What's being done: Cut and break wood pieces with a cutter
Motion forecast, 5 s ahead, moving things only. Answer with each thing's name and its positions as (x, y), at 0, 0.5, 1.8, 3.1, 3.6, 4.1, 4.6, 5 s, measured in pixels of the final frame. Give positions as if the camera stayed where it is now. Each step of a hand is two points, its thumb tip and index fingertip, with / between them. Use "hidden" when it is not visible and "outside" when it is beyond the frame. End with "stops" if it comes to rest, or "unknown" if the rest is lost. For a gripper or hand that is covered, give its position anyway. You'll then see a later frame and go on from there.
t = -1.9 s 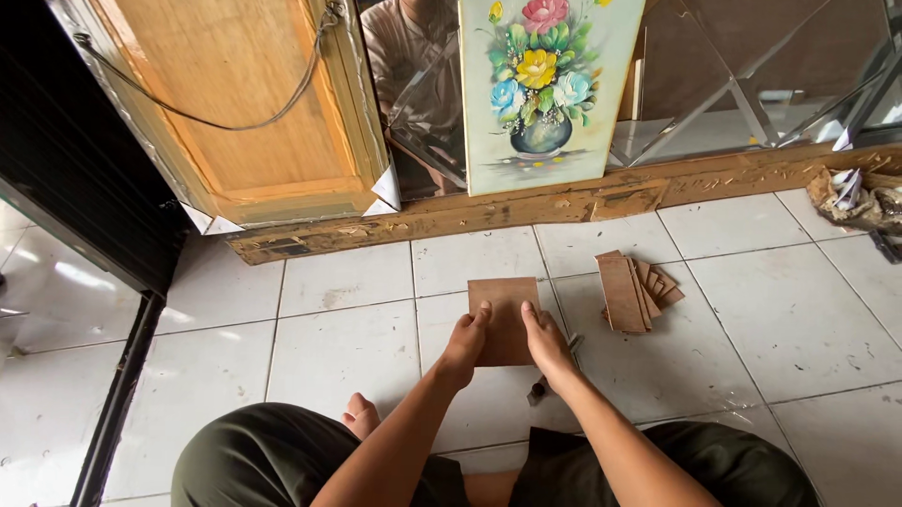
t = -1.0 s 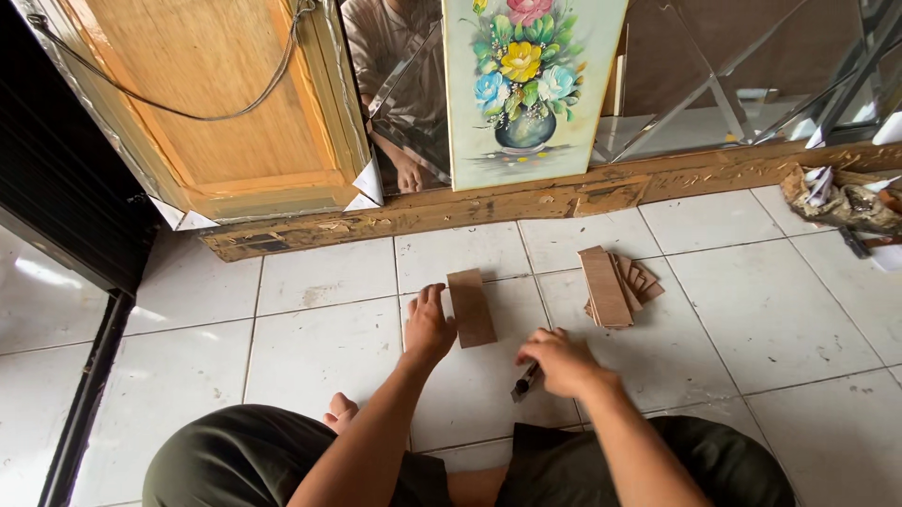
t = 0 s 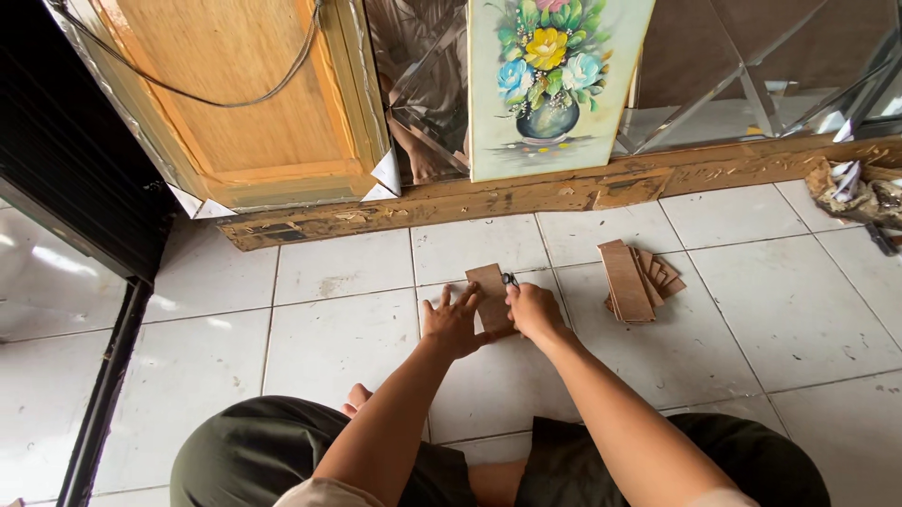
metal cutter knife: (514, 290) (497, 274) (554, 387) (587, 376) (561, 386) (541, 340) (508, 308) (504, 310)
brown wood strip: (490, 300) (487, 298) (494, 320) (494, 306) stops
left hand: (492, 337)/(481, 295) (495, 338)/(480, 301) (485, 352)/(476, 311) (457, 331)/(437, 329) (484, 330)/(476, 295) (489, 327)/(487, 312) (491, 327)/(484, 317) (487, 325)/(483, 319)
right hand: (511, 289)/(507, 305) (496, 278)/(501, 288) (542, 380)/(563, 375) (523, 280)/(529, 281) (563, 402)/(560, 375) (534, 323)/(530, 316) (503, 312)/(514, 325) (501, 317)/(510, 328)

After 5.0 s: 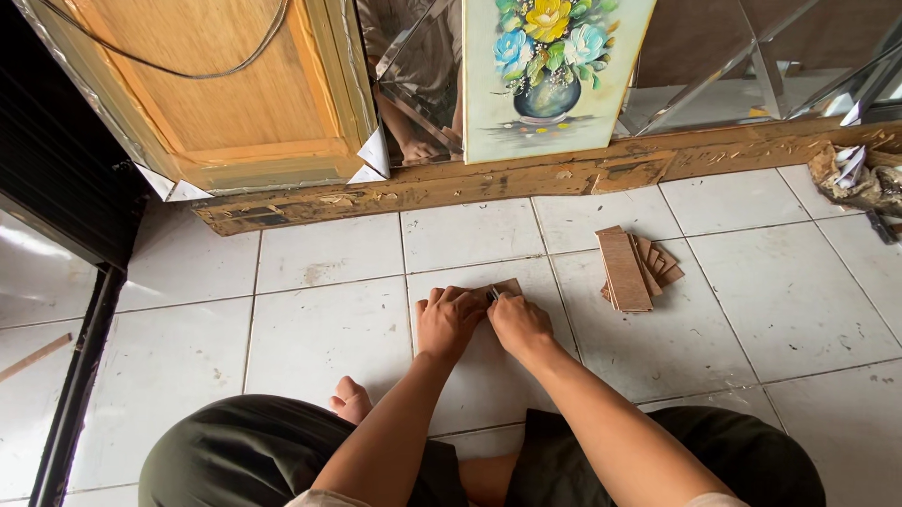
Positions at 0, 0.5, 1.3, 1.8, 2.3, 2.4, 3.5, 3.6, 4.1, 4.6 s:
metal cutter knife: (498, 299) (499, 301) (535, 296) (543, 315) (549, 315) (548, 315) (496, 304) (495, 303) (497, 302) (506, 350)
brown wood strip: (483, 299) (486, 299) (496, 315) (455, 306) (484, 315) (484, 314) (488, 300) stops
small wood square: hidden hidden hidden (518, 309) (521, 243) stops
left hand: (480, 314)/(476, 308) (480, 313)/(471, 308) (494, 327)/(491, 314) (469, 298)/(468, 303) (492, 319)/(485, 285) (488, 335)/(481, 300) (480, 320)/(478, 311) stops
right hand: (495, 306)/(503, 316) (494, 306)/(502, 322) (515, 305)/(525, 280) (519, 306)/(520, 317) (536, 303)/(535, 303) (536, 302)/(531, 310) (497, 311)/(503, 323) (495, 312)/(503, 322) (497, 310)/(504, 321) (511, 356)/(517, 371)

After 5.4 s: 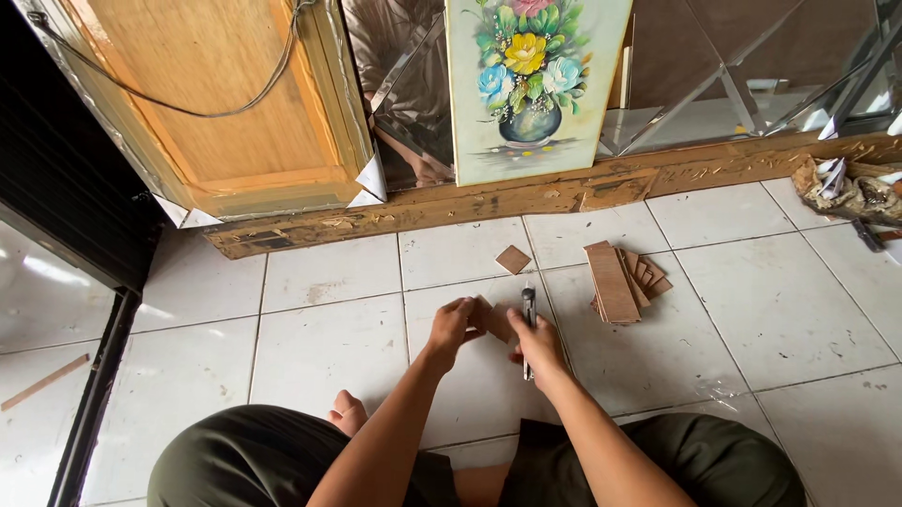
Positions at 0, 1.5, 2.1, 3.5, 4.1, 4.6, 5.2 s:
metal cutter knife: (528, 327) (532, 311) (507, 316) (500, 339) (510, 319) (559, 290) (534, 312)
brown wood strip: (612, 282) (481, 331) (477, 322) (488, 318) (485, 336) (466, 326) (490, 327)
left hand: (469, 298)/(480, 304) (479, 363)/(469, 317) (473, 341)/(474, 320) (478, 335)/(472, 325) (479, 349)/(471, 345) (470, 321)/(464, 322) (484, 353)/(481, 317)
right hand: (513, 308)/(513, 320) (510, 321)/(518, 311) (504, 322)/(510, 339) (497, 343)/(504, 363) (500, 334)/(506, 319) (526, 294)/(528, 304) (530, 314)/(524, 329)

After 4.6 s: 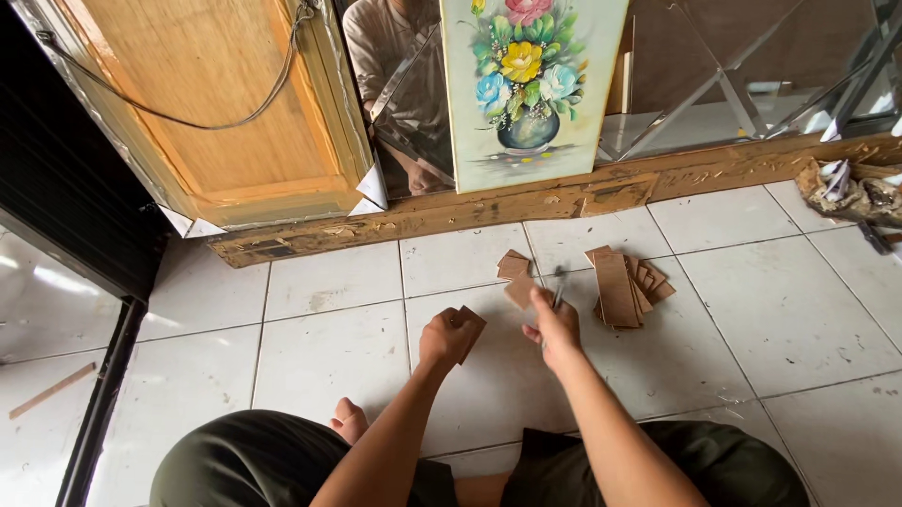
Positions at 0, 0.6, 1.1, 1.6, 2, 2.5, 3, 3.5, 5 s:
metal cutter knife: (558, 296) (534, 318) (495, 330) (498, 328) (495, 329) (510, 373) (521, 327) (536, 320) (527, 322)
brown wood strip: (467, 332) (490, 333) (485, 327) (489, 326) (486, 327) (489, 328) (493, 334) (501, 324) hidden
brown wood strip: (617, 289) (617, 289) (617, 289) (617, 289) (617, 289) (617, 289) (617, 289) (617, 289) (490, 334)
left hand: (470, 327)/(464, 328) (484, 359)/(481, 323) (480, 346)/(476, 335) (480, 344)/(477, 335) (480, 344)/(474, 337) (479, 344)/(469, 336) (489, 342)/(486, 338) (488, 309)/(495, 320) (480, 356)/(478, 336)
right hand: (525, 300)/(528, 310) (529, 320)/(524, 335) (499, 342)/(506, 348) (500, 342)/(507, 348) (501, 339)/(506, 351) (509, 386)/(515, 399) (501, 339)/(512, 339) (503, 319)/(518, 324) (523, 330)/(529, 337)

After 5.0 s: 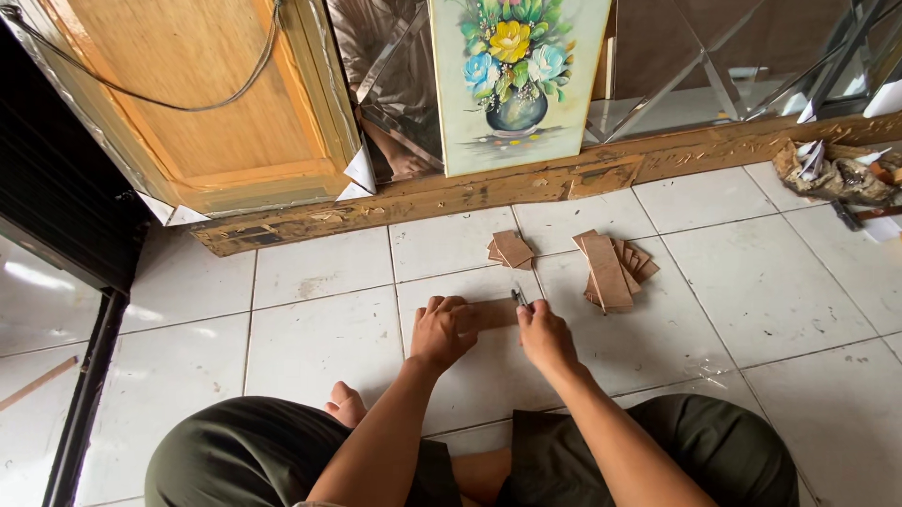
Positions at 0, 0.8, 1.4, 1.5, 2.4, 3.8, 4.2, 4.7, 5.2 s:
metal cutter knife: (521, 301) (495, 309) (504, 337) (506, 350) (539, 289) (493, 309) (492, 309) (502, 345) (516, 311)
small wood square: hidden hidden hidden hidden (515, 283) (517, 250) stops
left hand: (476, 336)/(473, 317) (481, 327)/(478, 312) (482, 326)/(477, 314) (483, 326)/(477, 316) (476, 302)/(472, 301) (480, 331)/(477, 315) (481, 327)/(477, 315) (477, 325)/(473, 316) (485, 317)/(485, 314)
right hand: (517, 309)/(523, 316) (499, 321)/(506, 322) (506, 352)/(517, 359) (507, 362)/(519, 367) (522, 277)/(523, 284) (499, 323)/(505, 326) (496, 323)/(504, 325) (504, 359)/(511, 369) (499, 321)/(502, 313)

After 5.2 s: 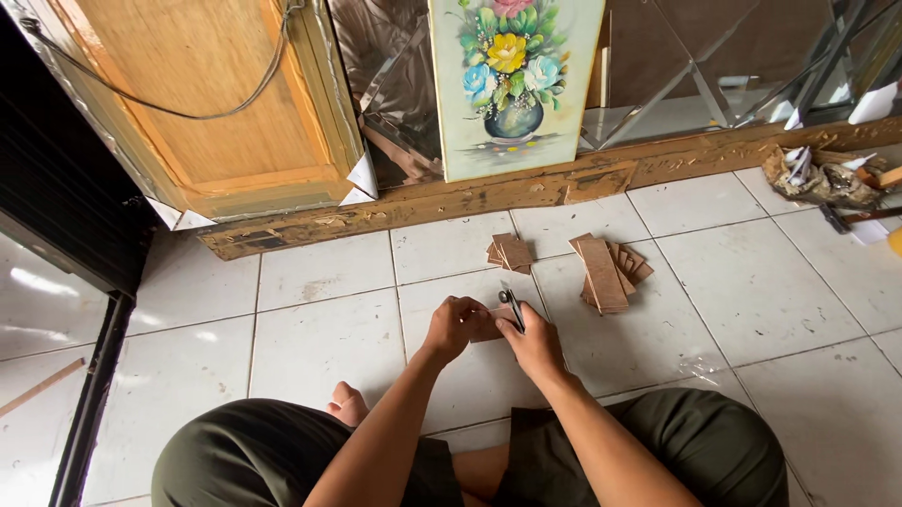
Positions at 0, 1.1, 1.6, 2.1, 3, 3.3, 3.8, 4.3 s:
metal cutter knife: (514, 308) (607, 256) (622, 271) (546, 296) (495, 306) (496, 304) (503, 329) (520, 310)
brown wood strip: (603, 275) (593, 257) (583, 252) (491, 309) (486, 305) (487, 305) (491, 307) (492, 327)
left hand: (485, 315)/(485, 312) (464, 275)/(469, 285) (447, 286)/(450, 282) (481, 341)/(482, 302) (484, 320)/(481, 302) (482, 319)/(475, 309) (482, 321)/(474, 311) (485, 332)/(483, 324)
right hand: (499, 318)/(501, 311) (591, 270)/(600, 256) (582, 289)/(608, 274) (533, 297)/(532, 318) (501, 320)/(512, 313) (501, 319)/(510, 314) (503, 343)/(514, 347) (503, 325)/(516, 314)

